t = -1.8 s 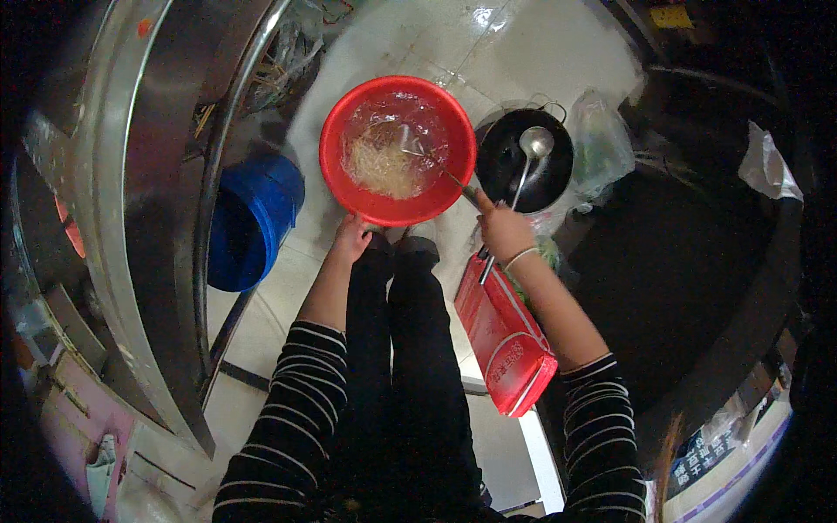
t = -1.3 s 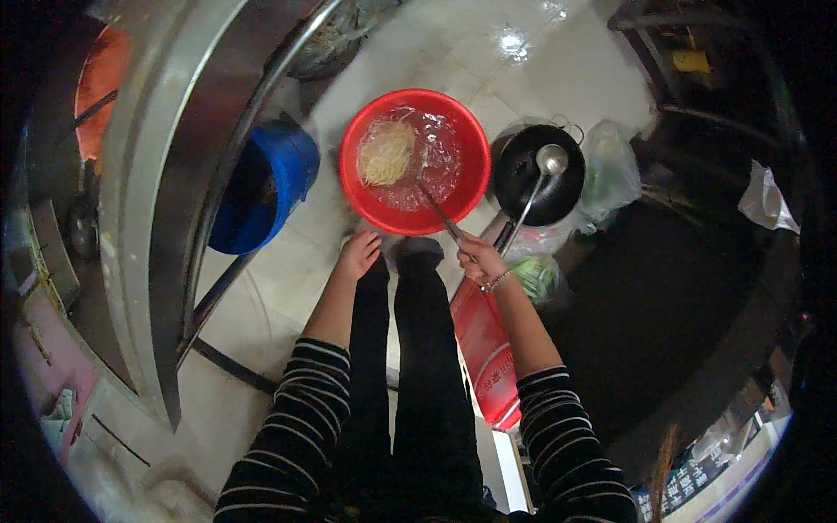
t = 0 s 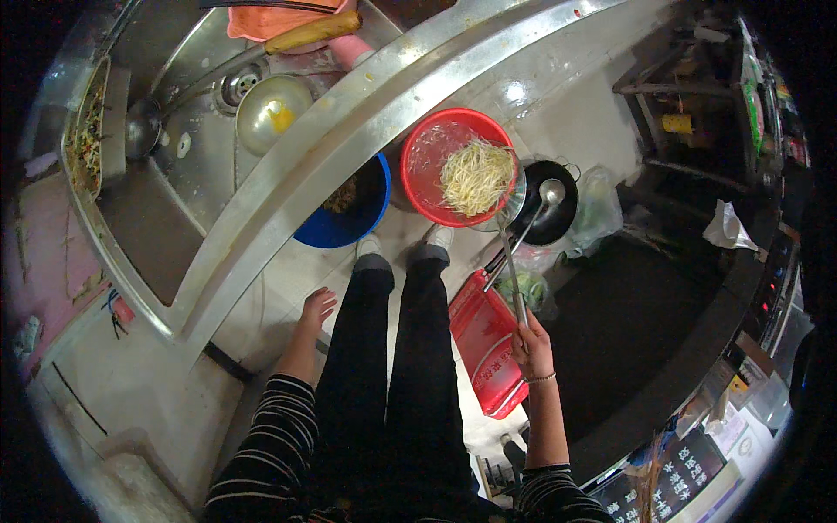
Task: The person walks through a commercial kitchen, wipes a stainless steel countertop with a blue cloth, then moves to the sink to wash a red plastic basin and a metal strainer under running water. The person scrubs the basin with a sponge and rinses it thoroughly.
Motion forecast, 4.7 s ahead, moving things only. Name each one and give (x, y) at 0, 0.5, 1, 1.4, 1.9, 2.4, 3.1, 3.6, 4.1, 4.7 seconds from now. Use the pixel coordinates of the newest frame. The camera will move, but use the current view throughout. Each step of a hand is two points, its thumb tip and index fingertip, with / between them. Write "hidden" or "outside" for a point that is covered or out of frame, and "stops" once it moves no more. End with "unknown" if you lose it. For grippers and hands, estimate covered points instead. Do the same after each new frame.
long-handled metal wire strainer: (489, 199) (352, 206) (334, 235) (433, 196) (444, 168) (455, 175) (462, 178) (389, 203) (337, 218) (389, 235)
left hand: (330, 292)/(329, 288) (335, 307)/(335, 300) (315, 323)/(313, 316) (318, 319)/(319, 311) (326, 308)/(327, 301) (335, 322)/(334, 316) (324, 318)/(324, 310) (328, 317)/(329, 309) (330, 324)/(331, 316) (295, 324)/(298, 316)
right hand: (520, 327)/(520, 304) (402, 297)/(404, 264) (379, 301)/(373, 270) (463, 330)/(480, 298) (455, 196)/(460, 193) (485, 228)/(485, 217) (496, 278)/(491, 267) (456, 324)/(461, 294) (383, 294)/(378, 263) (450, 351)/(441, 353)

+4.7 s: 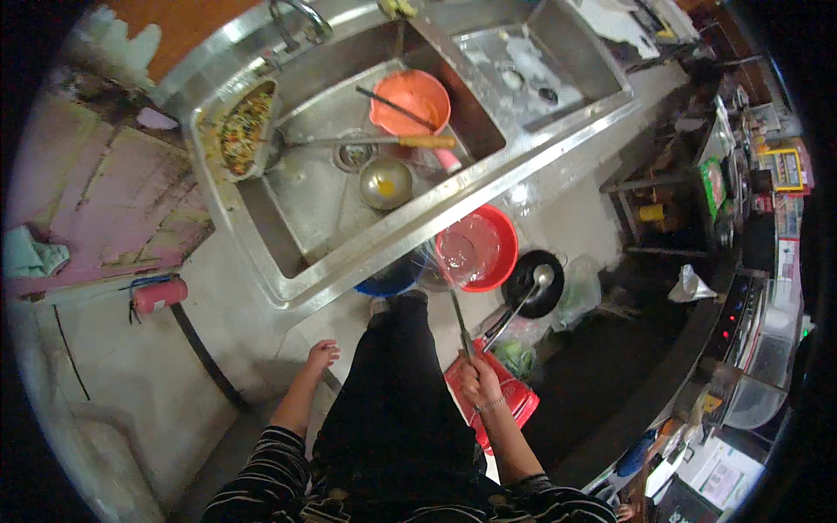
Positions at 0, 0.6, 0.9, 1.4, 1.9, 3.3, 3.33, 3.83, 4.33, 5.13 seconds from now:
red plastic bucket: (476, 248) (476, 248) (476, 248) (476, 248) (468, 249) (601, 281) (602, 279) (645, 235) (643, 187) (629, 155)
long-handled metal wire strainer: (445, 269) (451, 151) (331, 141) stops
left hand: (333, 348)/(335, 342) (353, 336)/(352, 329) (384, 326)/(383, 322) (428, 289)/(430, 284) (437, 228)/(434, 213) (546, 219)/(552, 210) (547, 214)/(547, 202) (583, 162)/(587, 153) (578, 131)/(568, 128) (554, 104)/(556, 112)
right hand: (472, 357)/(465, 358) (522, 363)/(497, 354) (380, 208)/(360, 216) (457, 248)/(436, 253) (472, 289)/(481, 296) (626, 321)/(614, 325) (632, 318)/(620, 322) (692, 269)/(678, 274) (702, 217)/(696, 222) (693, 172)/(688, 174)

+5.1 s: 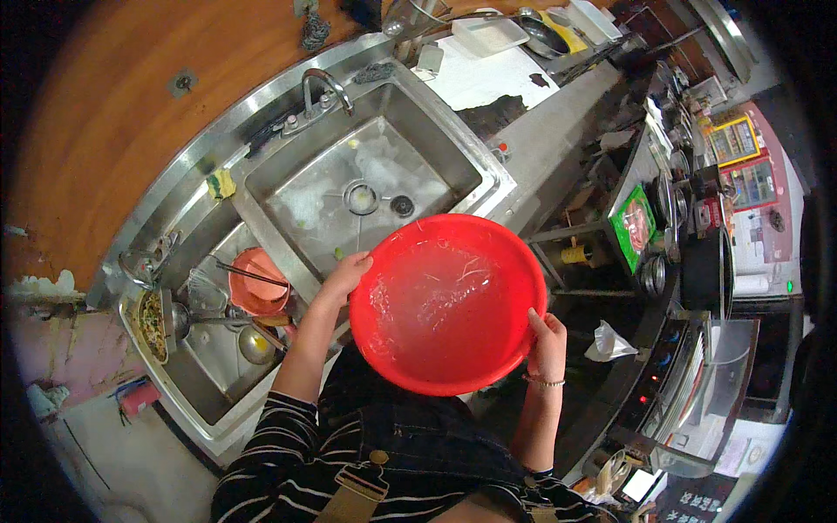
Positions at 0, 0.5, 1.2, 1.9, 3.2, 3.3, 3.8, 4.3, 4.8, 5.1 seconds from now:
red plastic bucket: (449, 305) (441, 298) (437, 291) (442, 282) (439, 228) (441, 238) (485, 244) (452, 257) (402, 263) (371, 289)
yellow and green sponge: (221, 184) (221, 184) (221, 184) (221, 184) (221, 184) (221, 184) (228, 182) (281, 172) (407, 258) (365, 266)
left hand: (371, 257)/(380, 258) (371, 249)/(382, 250) (374, 251)/(382, 249) (361, 246)/(362, 237) (364, 253)/(370, 250) (354, 248)/(359, 242) (235, 189)/(224, 188) (290, 174)/(291, 160) (393, 245)/(390, 238) (359, 265)/(354, 253)
right hand: (533, 310)/(527, 313) (518, 294)/(513, 293) (502, 248)/(500, 250) (485, 175)/(481, 183) (438, 115)/(432, 121) (475, 127)/(464, 129) (602, 255)/(591, 242) (573, 270)/(561, 258) (534, 271)/(525, 264) (463, 291)/(466, 283)

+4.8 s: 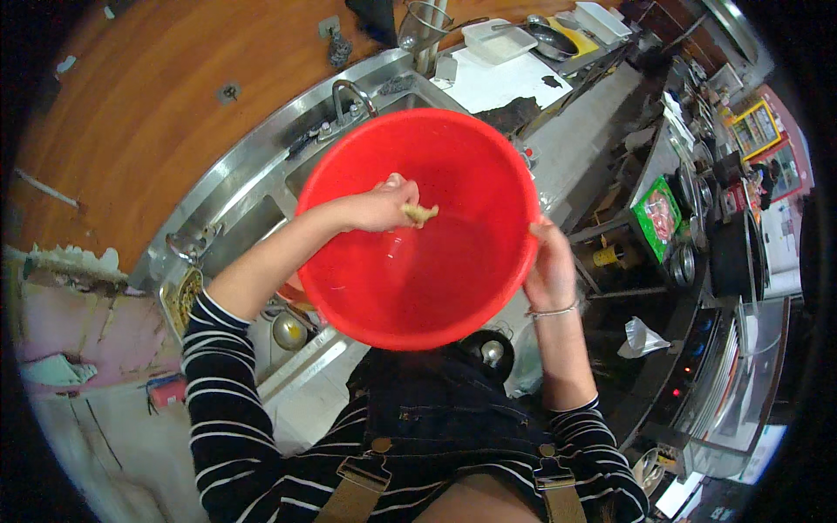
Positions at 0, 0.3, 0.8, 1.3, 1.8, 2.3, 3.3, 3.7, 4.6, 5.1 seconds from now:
red plastic bucket: (417, 229) (392, 254) (388, 260) (384, 266) (387, 257) (377, 261) (378, 257) (368, 265) (359, 255) (359, 250)
yellow and green sponge: (416, 213) (388, 244) (344, 288) (325, 304) (320, 289) (314, 272) hidden hidden hidden hidden
left hand: (410, 216)/(407, 209) (386, 248)/(382, 238) (360, 268)/(359, 261) (317, 280)/(316, 273) (379, 258)/(378, 245) (321, 272)/(316, 262) (347, 231)/(340, 230) (372, 250)/(369, 248) (352, 307)/(342, 307) (358, 296)/(356, 294)
right hand: (532, 223)/(523, 217) (474, 255)/(477, 248) (454, 271)/(453, 255) (437, 253)/(441, 244) (434, 244)/(442, 237) (427, 243)/(435, 234) (424, 259)/(429, 247) (440, 253)/(444, 246) (432, 241)/(436, 233) (429, 248)/(432, 240)

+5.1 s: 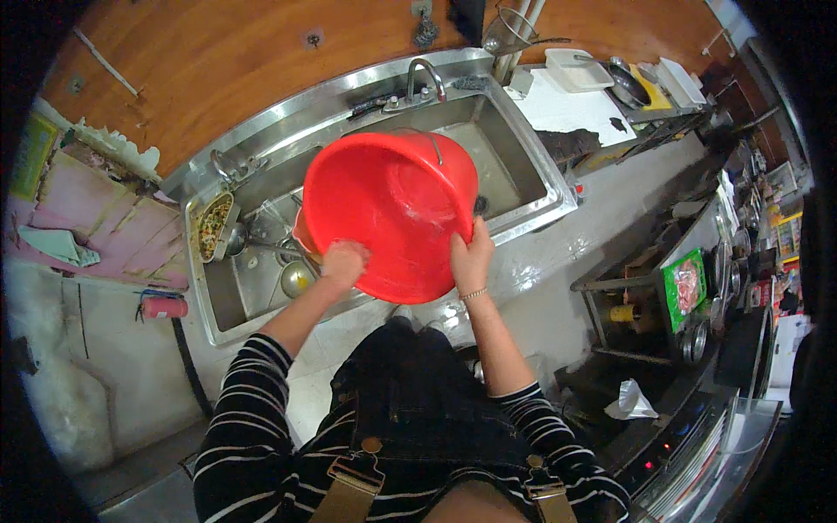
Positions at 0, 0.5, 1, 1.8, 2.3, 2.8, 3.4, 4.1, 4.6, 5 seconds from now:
red plastic bucket: (391, 214) (412, 199) (400, 200) (406, 200) (408, 203) (406, 202) (438, 208) (414, 209) (409, 216) (419, 209)
yellow and green sponge: hidden hidden (456, 262) (381, 265) (439, 272) (457, 267) (382, 225) (410, 228) (440, 238) (465, 246)
left hand: (375, 266)/(374, 264) (425, 270)/(426, 264) (448, 276)/(450, 262) (380, 269)/(394, 256) (435, 273)/(444, 256) (457, 271)/(462, 258) (376, 236)/(375, 209) (420, 232)/(411, 231) (411, 221)/(400, 211) (466, 240)/(463, 238)
right hand: (458, 234)/(464, 227) (481, 227)/(483, 212) (466, 219)/(466, 209) (470, 222)/(469, 210) (473, 238)/(476, 222) (466, 250)/(468, 242) (486, 267)/(490, 260) (469, 270)/(469, 264) (464, 279)/(466, 273) (460, 277)/(461, 271)

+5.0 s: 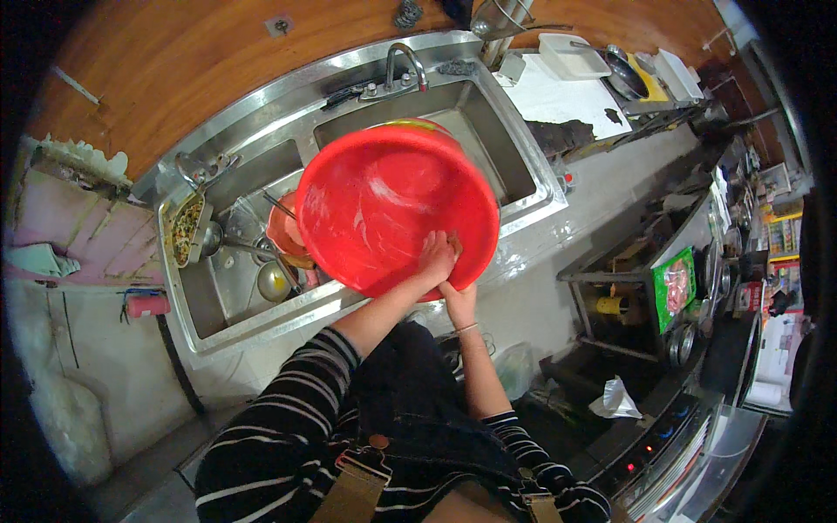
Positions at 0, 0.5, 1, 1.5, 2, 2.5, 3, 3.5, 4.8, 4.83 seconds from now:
red plastic bucket: (398, 209) (408, 214) (401, 205) (393, 202) (395, 208) (398, 213) (450, 204) (412, 218) (379, 210) (382, 209)
yellow and green sponge: (447, 245) (443, 265) hidden hidden hidden hidden (455, 241) hidden hidden hidden
left hand: (449, 239)/(445, 236) (446, 272)/(442, 257) (415, 267)/(413, 261) (423, 254)/(412, 252) (443, 239)/(448, 226) (452, 223)/(457, 206) (461, 254)/(462, 236) (379, 257)/(369, 244) (418, 240)/(422, 229) (422, 246)/(426, 235)
right hand: (442, 282)/(443, 275) (461, 216)/(465, 195) (477, 243)/(478, 239) (464, 246)/(464, 238) (465, 259)/(466, 251) (464, 268)/(462, 255) (518, 231)/(570, 197) (501, 223)/(506, 224) (450, 253)/(454, 242) (451, 253)/(455, 240)

